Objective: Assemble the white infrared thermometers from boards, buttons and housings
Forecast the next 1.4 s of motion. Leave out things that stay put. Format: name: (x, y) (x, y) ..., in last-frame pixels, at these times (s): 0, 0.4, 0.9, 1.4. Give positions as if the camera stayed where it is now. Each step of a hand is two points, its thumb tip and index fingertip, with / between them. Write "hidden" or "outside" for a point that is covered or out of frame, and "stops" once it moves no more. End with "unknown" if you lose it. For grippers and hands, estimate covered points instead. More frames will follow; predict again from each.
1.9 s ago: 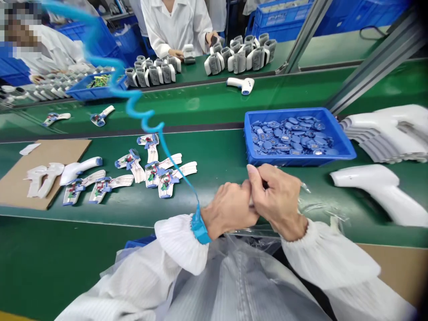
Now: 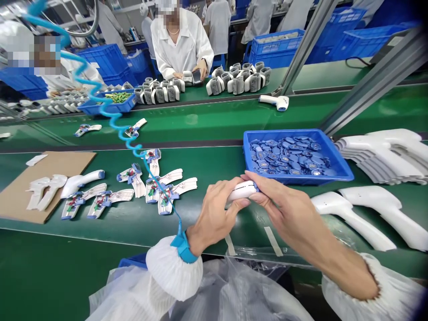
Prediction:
right hand: (254, 193)/(243, 175) (255, 190)/(244, 176) (259, 191)/(246, 176) (267, 187)/(251, 171)

